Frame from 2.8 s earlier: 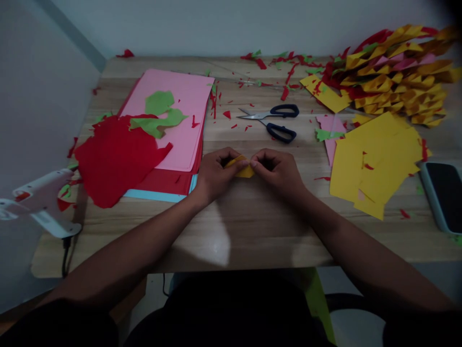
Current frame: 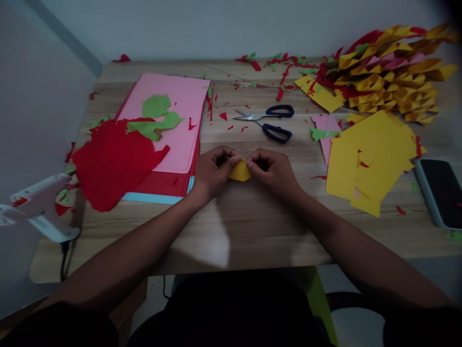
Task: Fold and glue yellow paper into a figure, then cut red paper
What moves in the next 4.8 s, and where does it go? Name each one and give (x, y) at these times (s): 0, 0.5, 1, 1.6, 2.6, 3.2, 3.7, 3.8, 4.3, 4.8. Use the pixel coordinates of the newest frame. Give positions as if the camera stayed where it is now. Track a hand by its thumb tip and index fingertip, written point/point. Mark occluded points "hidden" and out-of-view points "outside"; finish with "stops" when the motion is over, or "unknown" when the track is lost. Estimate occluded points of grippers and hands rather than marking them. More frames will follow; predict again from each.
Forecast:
folded yellow paper figure: (240, 171) (234, 160) (243, 173) (243, 177) (238, 165) (232, 187) (229, 192) (230, 196) (241, 170) (247, 178)
left hand: (242, 159)/(237, 161) (231, 145)/(225, 150) (245, 161)/(241, 161) (246, 164)/(241, 164) (236, 151)/(235, 153) (225, 143)/(234, 149) (227, 144)/(235, 151) (226, 142)/(234, 150) (233, 155)/(241, 151) (239, 170)/(244, 164)
right hand: (248, 165)/(249, 168) (251, 163)/(253, 167) (246, 163)/(250, 167) (249, 166)/(251, 169) (245, 175)/(240, 155) (240, 195)/(234, 174) (236, 201)/(227, 186) (238, 193)/(232, 189) (254, 169)/(248, 169) (261, 164)/(253, 165)

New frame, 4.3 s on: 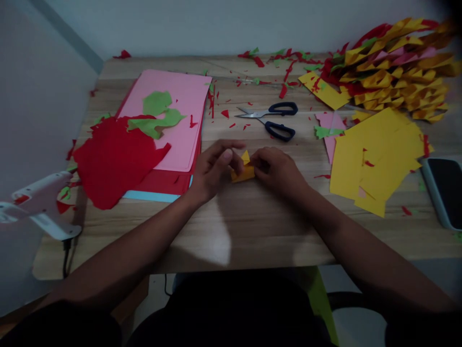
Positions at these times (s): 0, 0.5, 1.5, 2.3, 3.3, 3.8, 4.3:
folded yellow paper figure: (243, 169) (250, 177) (246, 161) (256, 162) (256, 170) (245, 175) (249, 166)
left hand: (235, 154)/(243, 150) (241, 169)/(246, 162) (236, 165)/(236, 154) (246, 162)/(243, 156) (245, 155)/(237, 154) (234, 146)/(234, 144) (240, 153)/(234, 142)
right hand: (256, 168)/(250, 168) (264, 163)/(256, 164) (255, 173)/(253, 150) (257, 162)/(264, 154) (252, 186)/(250, 165) (252, 177)/(245, 172) (259, 165)/(258, 165)

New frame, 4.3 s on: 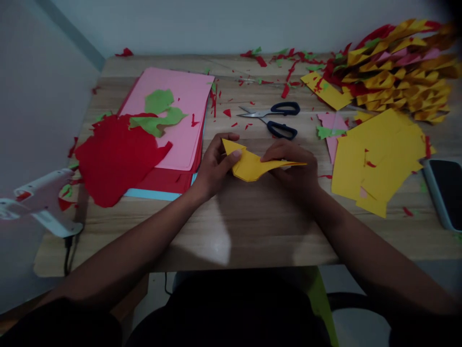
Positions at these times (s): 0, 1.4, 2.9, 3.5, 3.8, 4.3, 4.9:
folded yellow paper figure: (251, 165) (249, 166) (261, 158) (249, 165) hidden hidden hidden
scissors with dark blue handles: (269, 118) (269, 118) (267, 116) (297, 137) hidden hidden hidden
left hand: (242, 151)/(236, 140) (248, 161)/(247, 152) (249, 157)/(238, 152) (251, 185)/(227, 149) unknown
right hand: (261, 163)/(259, 163) (255, 173)/(261, 177) (286, 127)/(281, 117) (278, 130)/(272, 123) outside/(268, 279) unknown

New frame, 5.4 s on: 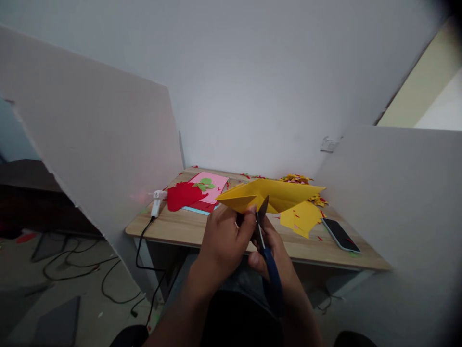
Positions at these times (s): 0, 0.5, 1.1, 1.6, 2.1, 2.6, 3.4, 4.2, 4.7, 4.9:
folded yellow paper figure: (263, 194) (261, 197) (256, 197) (252, 197) (249, 197) (233, 185) (243, 195) (256, 207) (257, 209) (253, 209)
scissors with dark blue handles: (264, 243) (259, 245) (258, 245) (255, 245) (254, 244) (252, 224) (257, 216) hidden hidden hidden
left hand: (251, 207)/(253, 221) (251, 208)/(254, 220) (248, 207)/(247, 225) (247, 206)/(242, 228) (247, 207)/(241, 228) (229, 194)/(229, 214) (239, 200)/(236, 212) unknown
right hand: (251, 258)/(245, 217) (244, 263)/(242, 229) (234, 256)/(241, 239) (234, 252)/(238, 237) (234, 249)/(237, 234) (248, 231)/(251, 221) (271, 192)/(265, 193) (259, 205)/(261, 211) stops

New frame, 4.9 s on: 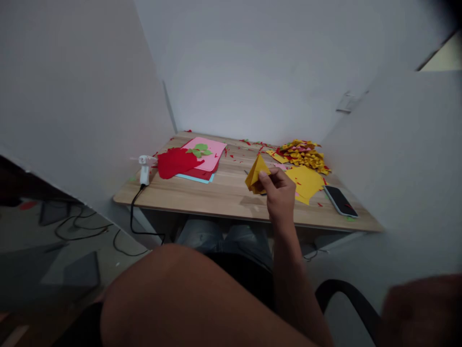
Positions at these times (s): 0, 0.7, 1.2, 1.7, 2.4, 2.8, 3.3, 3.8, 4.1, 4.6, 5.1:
folded yellow paper figure: (258, 174) (251, 193) (236, 202) (238, 200) (240, 187) (243, 186) (244, 198) (239, 176) (239, 155) (243, 167) (240, 169)
right hand: (263, 173)/(265, 179) (254, 178)/(253, 192) (240, 182)/(239, 179) (245, 178)/(249, 170) (247, 180)/(247, 181) (253, 176)/(252, 181) (250, 176)/(251, 176) (248, 173)/(251, 171) (253, 172)/(251, 172) (251, 170)/(256, 169) (247, 165)/(246, 165)

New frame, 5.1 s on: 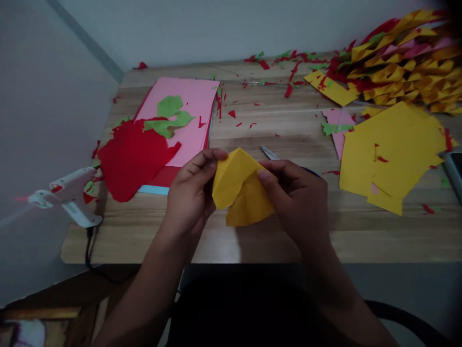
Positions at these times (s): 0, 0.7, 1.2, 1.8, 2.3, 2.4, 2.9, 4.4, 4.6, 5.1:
folded yellow paper figure: (243, 188) (241, 182) (249, 203) (242, 185) (243, 191) (240, 192) (244, 191) (243, 175) (241, 176) (242, 184)
left hand: (223, 160)/(224, 159) (230, 198)/(233, 210) (242, 200)/(238, 196) (233, 164)/(235, 163) (235, 166)/(238, 166) (235, 165)/(236, 164) (239, 168)/(235, 167) (239, 165)/(239, 160) (237, 159)/(234, 163) (239, 166)/(238, 171)
right hand: (260, 173)/(257, 168) (257, 208)/(265, 196) (256, 209)/(257, 202) (246, 167)/(245, 169) (251, 167)/(246, 171) (248, 174)/(243, 176) (244, 169)/(243, 166) (249, 162)/(252, 163) (247, 163)/(250, 163) (249, 163)/(255, 177)

